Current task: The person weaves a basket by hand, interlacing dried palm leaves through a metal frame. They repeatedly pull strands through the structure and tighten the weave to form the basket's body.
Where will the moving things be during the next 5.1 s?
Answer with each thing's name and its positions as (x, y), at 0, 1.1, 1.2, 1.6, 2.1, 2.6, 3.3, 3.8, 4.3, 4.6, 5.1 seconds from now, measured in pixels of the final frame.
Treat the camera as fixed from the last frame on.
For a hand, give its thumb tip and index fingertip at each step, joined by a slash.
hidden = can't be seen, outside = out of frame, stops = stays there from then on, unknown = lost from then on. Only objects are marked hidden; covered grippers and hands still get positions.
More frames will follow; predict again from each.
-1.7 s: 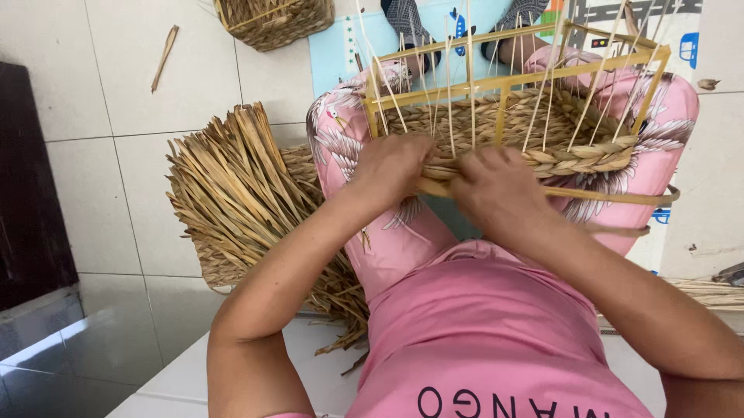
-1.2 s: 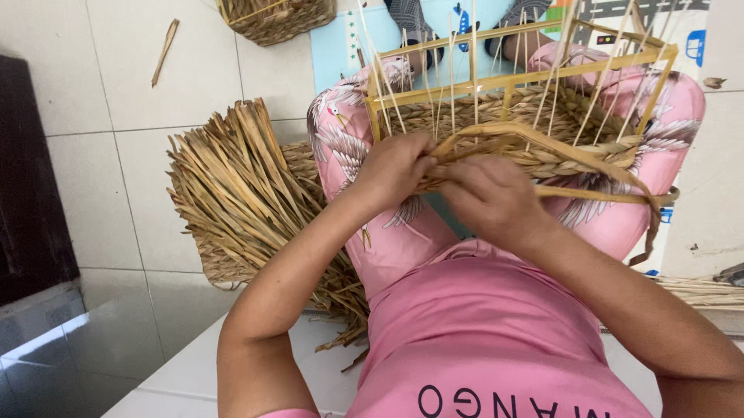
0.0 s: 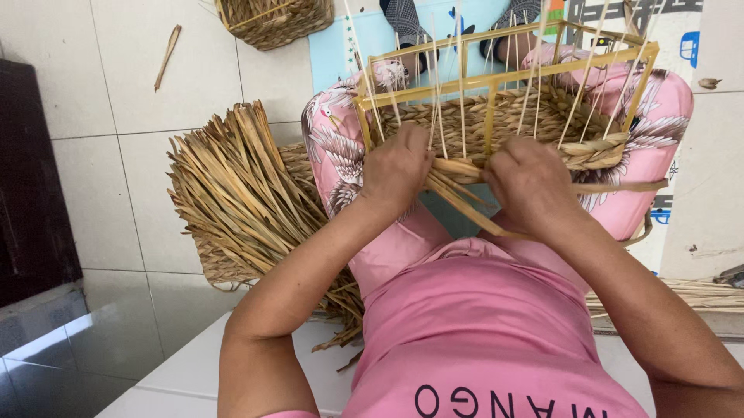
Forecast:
partly woven basket with yellow metal frame: (500, 118) (495, 117) (493, 124) (486, 117) (485, 116) (488, 117) (488, 118) (481, 115) stops
dried palm leaf strand: (604, 187) (603, 194) (473, 197) (592, 220) (498, 205) (599, 221) (561, 95) (568, 115) (601, 109) (563, 152) (517, 168)
dried palm leaf strand: (482, 221) (555, 180) (562, 159) (556, 194) (524, 145) (599, 188) (610, 180) (499, 208) (515, 229) (520, 225) (644, 160)
left hand: (432, 154)/(424, 141) (439, 173)/(437, 156) (434, 165)/(432, 155) (447, 158)/(437, 145) (441, 156)/(440, 153) (439, 151)/(426, 142) (458, 152)/(447, 148) (450, 161)/(445, 160) (443, 156)/(455, 141) (453, 149)/(443, 143) (474, 165)/(470, 151)
right hand: (485, 178)/(493, 173) (449, 153)/(445, 155) (470, 163)/(456, 164) (512, 177)/(497, 130) (512, 176)/(534, 130) (467, 174)/(483, 165) (463, 156)/(469, 147) (488, 142)/(469, 154) (508, 149)/(515, 134) (517, 173)/(529, 174) (521, 150)/(531, 147)

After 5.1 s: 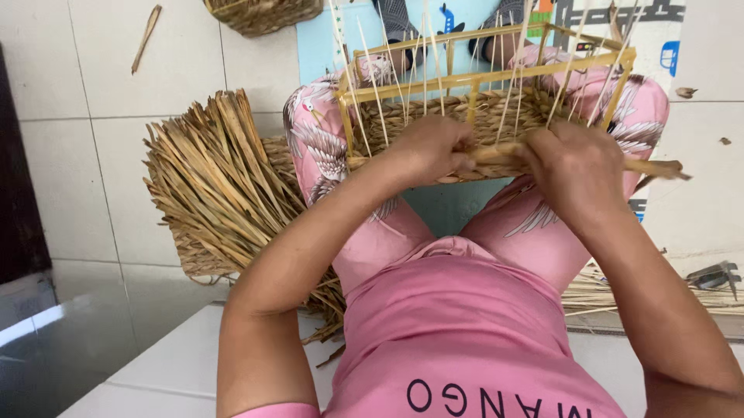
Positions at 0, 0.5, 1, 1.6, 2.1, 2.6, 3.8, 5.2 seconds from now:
partly woven basket with yellow metal frame: (479, 114) (479, 112) (475, 114) (476, 115) (476, 115) (476, 113) (459, 127) (463, 121)
dried palm leaf strand: (511, 168) (592, 197) (452, 44) (429, 58) (436, 65) (432, 52) (558, 128) (595, 186)
dried palm leaf strand: (634, 166) (570, 128) (602, 190) (601, 197) (595, 197) (596, 196) (529, 205) (558, 71)
left hand: (469, 164)/(466, 150) (467, 145)/(467, 138) (452, 134)/(449, 129) (456, 149)/(457, 146) (460, 145)/(456, 140) (458, 148)/(454, 107) (440, 159)/(450, 154) (460, 154)/(464, 152)
right hand: (516, 151)/(527, 149) (471, 190)/(477, 185) (468, 110)/(476, 105) (496, 179)/(497, 169) (500, 149)/(510, 150) (497, 141)/(508, 136) (652, 147)/(626, 152) (477, 131)/(472, 122)

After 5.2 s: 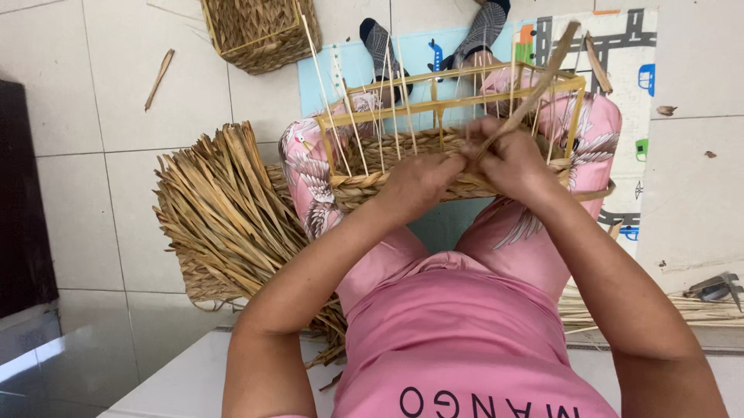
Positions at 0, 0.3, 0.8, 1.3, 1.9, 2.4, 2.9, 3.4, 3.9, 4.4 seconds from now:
partly woven basket with yellow metal frame: (453, 139) (448, 137) (446, 137) (444, 134) (450, 135) (446, 135) (439, 135) stops
dried palm leaf strand: (581, 195) (571, 231) (501, 197) (503, 190) (553, 139) (569, 160) (524, 171) (503, 184) (503, 184) (525, 190)
dried palm leaf strand: (537, 91) (597, 168) (529, 158) (636, 180) (601, 191) (520, 228) (525, 234) (566, 80) (532, 183) (524, 168)
left hand: (452, 170)/(456, 168) (464, 163)/(469, 157) (466, 159)/(462, 159) (472, 158)/(475, 148) (483, 173)/(482, 165) (484, 161)/(482, 161) (490, 161)/(489, 162) (495, 165)/(493, 162) (490, 159)/(491, 148) (501, 160)/(494, 164)
right hand: (466, 148)/(462, 140) (507, 173)/(480, 183) (516, 169)/(522, 160) (525, 214)/(535, 182) (503, 163)/(489, 135) (515, 182)/(523, 153) (509, 197)/(522, 177) (513, 167)/(511, 159) (515, 192)/(508, 171) (544, 170)/(548, 160)

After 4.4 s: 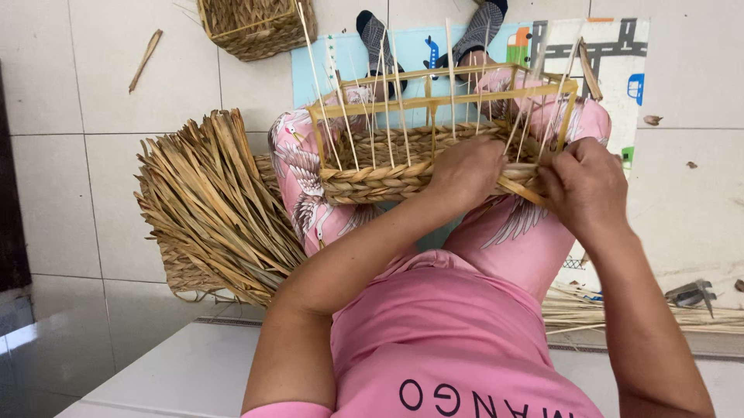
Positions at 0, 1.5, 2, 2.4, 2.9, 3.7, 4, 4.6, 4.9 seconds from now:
partly woven basket with yellow metal frame: (439, 136) (439, 137) (440, 134) (444, 135) (435, 134) (447, 139) (467, 139) stops
dried palm leaf strand: (523, 192) (551, 189) (560, 182) (612, 217) (569, 142) (566, 172) (586, 166) hidden hidden
dried palm leaf strand: (523, 170) (650, 135) (576, 163) (550, 179) (544, 179) hidden hidden hidden hidden
left hand: (500, 161)/(493, 165) (519, 165)/(520, 160) (537, 156)/(541, 151) (541, 153)/(549, 149) (545, 168)/(532, 138) (547, 157)/(542, 143) (282, 149)/(279, 139) (229, 225)/(228, 219) (235, 202)/(236, 200)
right hand: (543, 173)/(547, 163) (574, 162)/(601, 121) (570, 179)/(581, 166) (610, 160)/(601, 146) (561, 182)/(570, 119) (572, 159)/(585, 159) (600, 145)/(605, 135) (566, 168)/(578, 156) (569, 168)/(580, 157)

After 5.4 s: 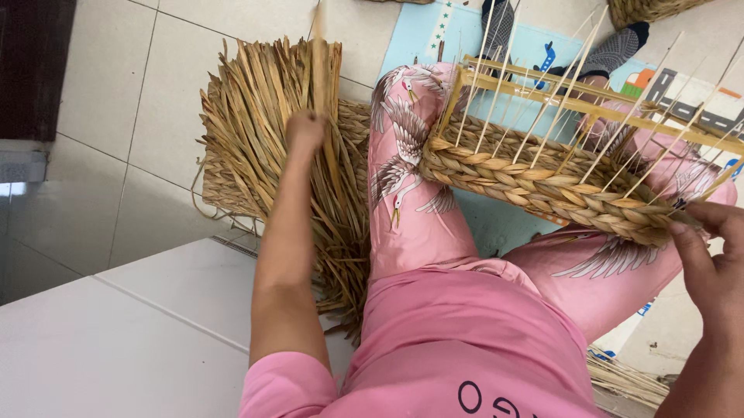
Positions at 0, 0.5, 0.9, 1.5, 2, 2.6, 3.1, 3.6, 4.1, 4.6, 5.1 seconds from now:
partly woven basket with yellow metal frame: (570, 157) (585, 161) (585, 161) (568, 137) (596, 145) (605, 145) (605, 141) (621, 140) (622, 141) (636, 138) (617, 139)
long dried palm leaf strand: (320, 75) (496, 121) (529, 174) outside outside outside outside outside outside outside outside
left hand: (323, 116)/(321, 125) (522, 201)/(537, 188) (449, 125)/(455, 114) (610, 208)/(609, 201) (659, 204)/(661, 194) (653, 194)/(660, 179) (650, 199)/(665, 188) (647, 204)/(659, 198) (654, 205)/(662, 202) (651, 210)/(659, 210) (659, 204)/(652, 198)
right hand: (675, 226)/(691, 220) (529, 233)/(531, 220) (676, 267)/(670, 256) (669, 236)/(690, 203) (694, 230)/(701, 223) (667, 219)/(679, 209) (629, 246)/(644, 244) (662, 247)/(674, 244) (691, 234)/(703, 230) (663, 258)/(673, 252) (713, 207)/(730, 214)

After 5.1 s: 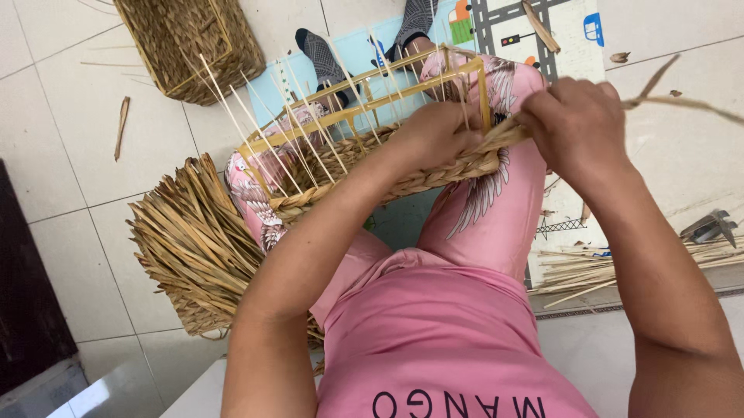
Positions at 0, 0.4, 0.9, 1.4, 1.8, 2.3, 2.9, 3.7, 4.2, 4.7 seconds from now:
partly woven basket with yellow metal frame: (370, 137) (366, 141) (372, 135) (365, 140) (367, 140) (368, 137) (374, 132) (367, 136) (404, 110) (389, 146)
long dried palm leaf strand: (634, 103) (673, 94) (609, 184) (620, 170) (611, 180) (542, 150) (608, 118) (633, 59) (465, 37) (489, 108)
left hand: (477, 140)/(472, 137) (481, 130)/(474, 123) (481, 129)/(476, 118) (475, 129)/(472, 127) (483, 131)/(483, 130) (474, 131)/(472, 135) (483, 124)/(485, 117) (508, 128)/(502, 115) (345, 118)/(348, 104) (321, 208)/(330, 192)
right hand: (519, 115)/(532, 115) (498, 134)/(511, 116) (535, 123)/(579, 101) (483, 94)/(490, 85) (527, 108)/(532, 91) (512, 92)/(528, 57) (665, 111)/(658, 119) (531, 111)/(549, 103) (535, 104)/(526, 86) (462, 154)/(474, 134)

